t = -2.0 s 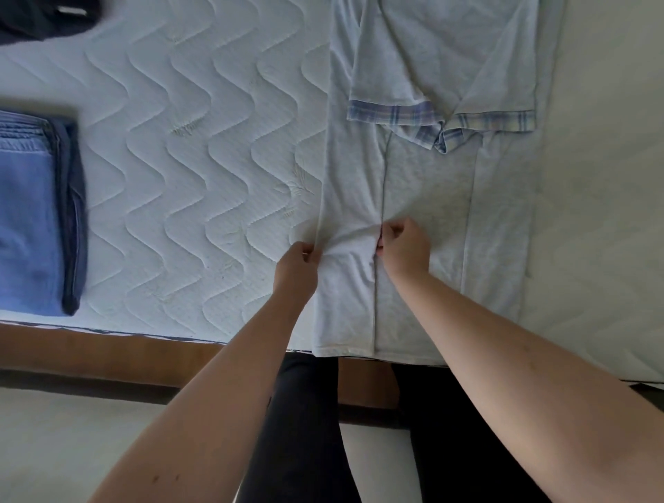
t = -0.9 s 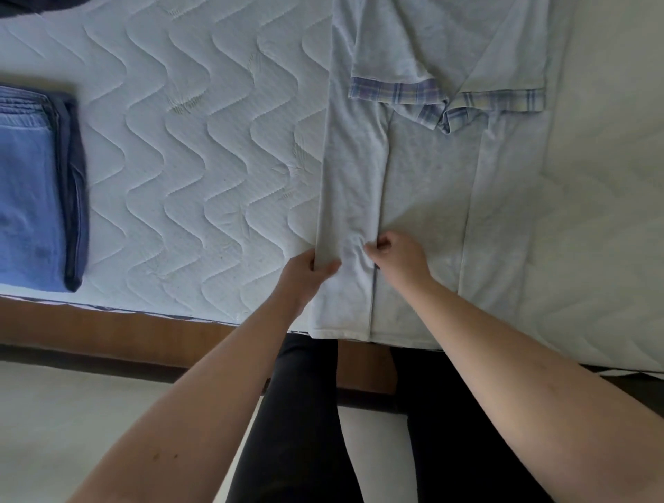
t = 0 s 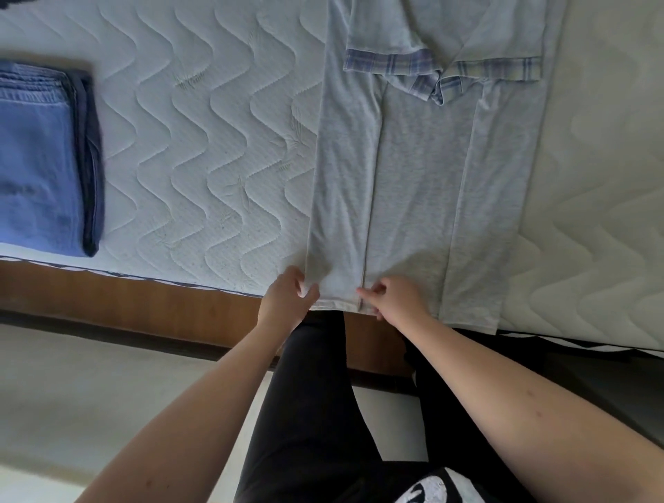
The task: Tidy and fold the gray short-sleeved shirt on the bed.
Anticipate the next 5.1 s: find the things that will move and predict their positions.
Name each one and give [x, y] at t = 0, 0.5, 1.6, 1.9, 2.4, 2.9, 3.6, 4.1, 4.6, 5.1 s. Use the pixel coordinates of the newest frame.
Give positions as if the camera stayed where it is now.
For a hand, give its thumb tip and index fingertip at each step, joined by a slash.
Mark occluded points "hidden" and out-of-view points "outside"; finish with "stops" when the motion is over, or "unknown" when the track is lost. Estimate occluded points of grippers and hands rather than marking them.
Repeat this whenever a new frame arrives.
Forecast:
gray short-sleeved shirt with plaid collar: [431, 112] [433, 107] [444, 109] [446, 111] [441, 115] [441, 121] [443, 136] [438, 149] [441, 140] [427, 215]
left hand: [314, 285]/[304, 284] [477, 158]/[466, 149] [467, 210]/[460, 216] [465, 244]/[457, 243] [452, 304]/[446, 303] [381, 301]/[377, 301] [323, 296]/[314, 282] [309, 309]/[319, 293] [297, 305]/[339, 283] [307, 362]/[326, 349]
right hand: [355, 289]/[368, 299] [515, 182]/[536, 176] [495, 216]/[514, 234] [489, 244]/[502, 257] [473, 293]/[476, 285] [474, 324]/[484, 317] [483, 333]/[484, 323] [503, 333]/[515, 328] [510, 335]/[501, 307] [515, 414]/[509, 379]

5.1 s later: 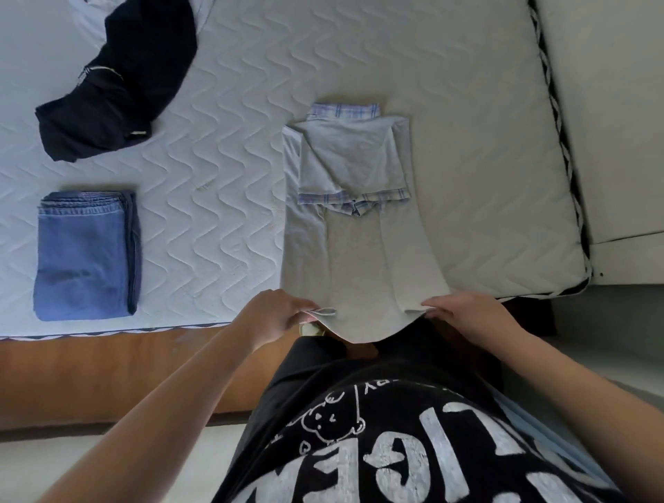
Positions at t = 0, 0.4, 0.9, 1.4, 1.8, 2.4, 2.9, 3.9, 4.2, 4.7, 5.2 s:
gray short-sleeved shirt with plaid collar: [355, 218] [353, 209] [360, 157] [351, 160] [350, 162] [350, 177] [349, 177] [350, 177] [349, 180] [347, 166] [336, 78]
left hand: [312, 312]/[321, 306] [300, 270]/[301, 271] [303, 180]/[305, 179] [305, 138]/[311, 137] [308, 118]/[307, 117] [310, 122]/[312, 120] [306, 118]/[308, 117] [319, 127]/[312, 115] [319, 133]/[307, 127] [316, 124]/[312, 113] [292, 53]/[287, 44]
right hand: [426, 310]/[422, 299] [427, 274]/[421, 266] [420, 175]/[416, 171] [400, 130]/[399, 127] [396, 115]/[397, 114] [380, 125]/[383, 121] [377, 120]/[383, 119] [372, 120]/[380, 113] [370, 127]/[379, 120] [376, 121]/[384, 116] [390, 49]/[397, 43]

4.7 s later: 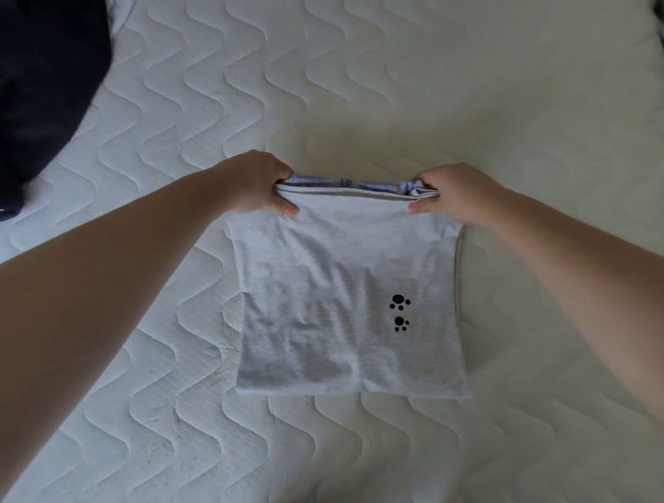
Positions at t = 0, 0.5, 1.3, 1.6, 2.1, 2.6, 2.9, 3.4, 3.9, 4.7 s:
gray short-sleeved shirt with plaid collar: [351, 290] [332, 205] [337, 291] stops
left hand: [298, 212]/[290, 198] [209, 142]/[196, 112] [256, 402]/[277, 383] [272, 414]/[291, 372] [312, 402]/[319, 385] [320, 390]/[325, 372] [323, 392]/[327, 377] [311, 351]/[307, 355] [292, 354]/[289, 360] [369, 326]/[362, 322]
right hand: [405, 208]/[418, 200] [492, 145]/[508, 122] [419, 408]/[402, 384] [416, 427]/[403, 389] [372, 382]/[375, 374] [419, 375]/[408, 371] [359, 392]/[349, 370] [358, 340]/[371, 344] [385, 371]/[398, 370] [395, 386]/[393, 407]

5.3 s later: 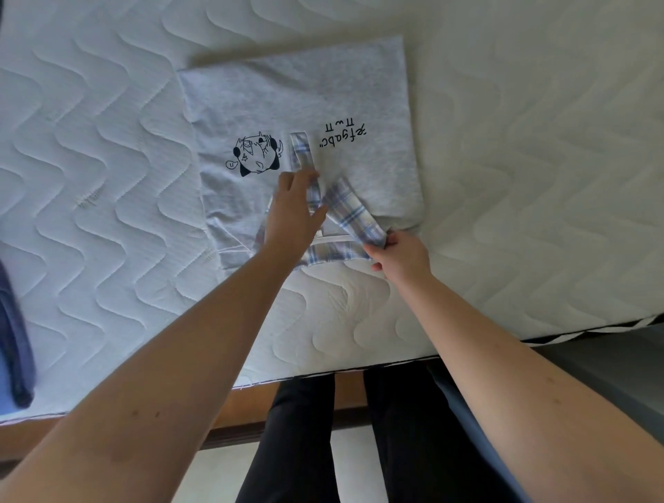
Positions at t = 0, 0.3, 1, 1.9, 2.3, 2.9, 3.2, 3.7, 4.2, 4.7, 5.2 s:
left hand: [326, 206]/[316, 177] [265, 232]/[255, 224] [257, 233]/[250, 231] [260, 247]/[255, 259] [274, 250]/[271, 261] [299, 228]/[289, 209] [292, 218]/[293, 211] [301, 223]/[297, 221] [296, 108]/[284, 79] [303, 101]/[290, 66] [305, 100]/[299, 66]
right hand: [364, 242]/[372, 249] [355, 231]/[373, 241] [281, 184]/[290, 186] [360, 201]/[373, 227] [371, 233]/[378, 258] [326, 223]/[331, 205] [326, 205]/[329, 205] [329, 218]/[325, 211] [344, 123]/[346, 90] [315, 96]/[318, 65] [359, 66]/[369, 42]

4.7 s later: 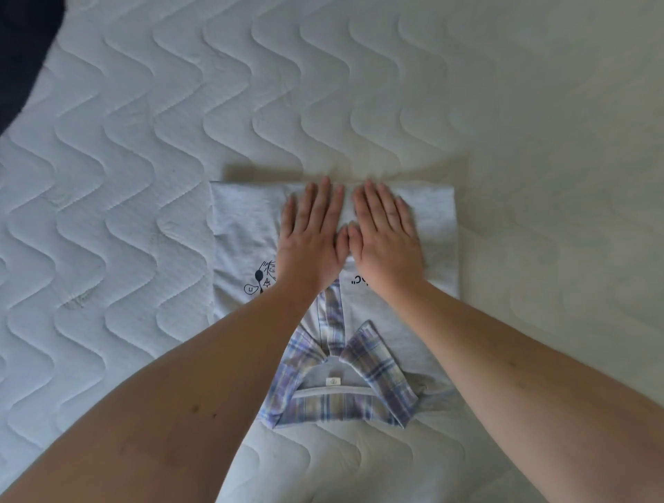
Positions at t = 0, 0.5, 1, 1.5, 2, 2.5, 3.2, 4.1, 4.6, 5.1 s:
left hand: [342, 226]/[332, 187] [344, 225]/[342, 188] [342, 226]/[340, 190] [342, 226]/[342, 191] [341, 227]/[340, 190] [333, 224]/[320, 184] [242, 205]/[225, 171] [250, 313]/[234, 322] [222, 362]/[222, 380] [223, 367]/[219, 379]
right hand: [355, 224]/[363, 190] [410, 205]/[422, 177] [441, 169]/[446, 175] [442, 175]/[450, 172] [386, 191]/[393, 161] [372, 213]/[393, 174] [409, 210]/[438, 174] [427, 339]/[441, 347] [450, 370]/[452, 372] [454, 359]/[451, 375]

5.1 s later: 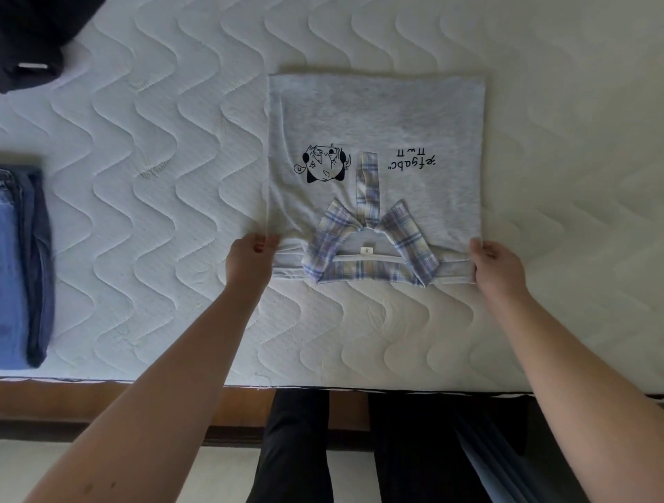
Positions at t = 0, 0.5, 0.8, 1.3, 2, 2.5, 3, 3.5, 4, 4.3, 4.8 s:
gray short-sleeved shirt with plaid collar: [376, 178] [368, 186] [353, 202] [312, 218] [305, 229] [309, 228] [302, 234] [302, 233] [178, 255] outside hidden
left hand: [275, 232]/[270, 245] [263, 234]/[261, 234] [226, 206]/[225, 210] [198, 188]/[186, 170] [175, 269]/[175, 255] [255, 349]/[246, 356] [306, 331]/[316, 345] [300, 308]/[312, 300] [105, 351]/[129, 333] unknown
right hand: [470, 239]/[466, 256] [447, 271]/[448, 275] [386, 318]/[390, 320] [285, 343]/[291, 354] [245, 229]/[238, 219] [219, 187]/[188, 165] [228, 199]/[222, 162] [236, 186]/[241, 168] [204, 160]/[203, 152] unknown

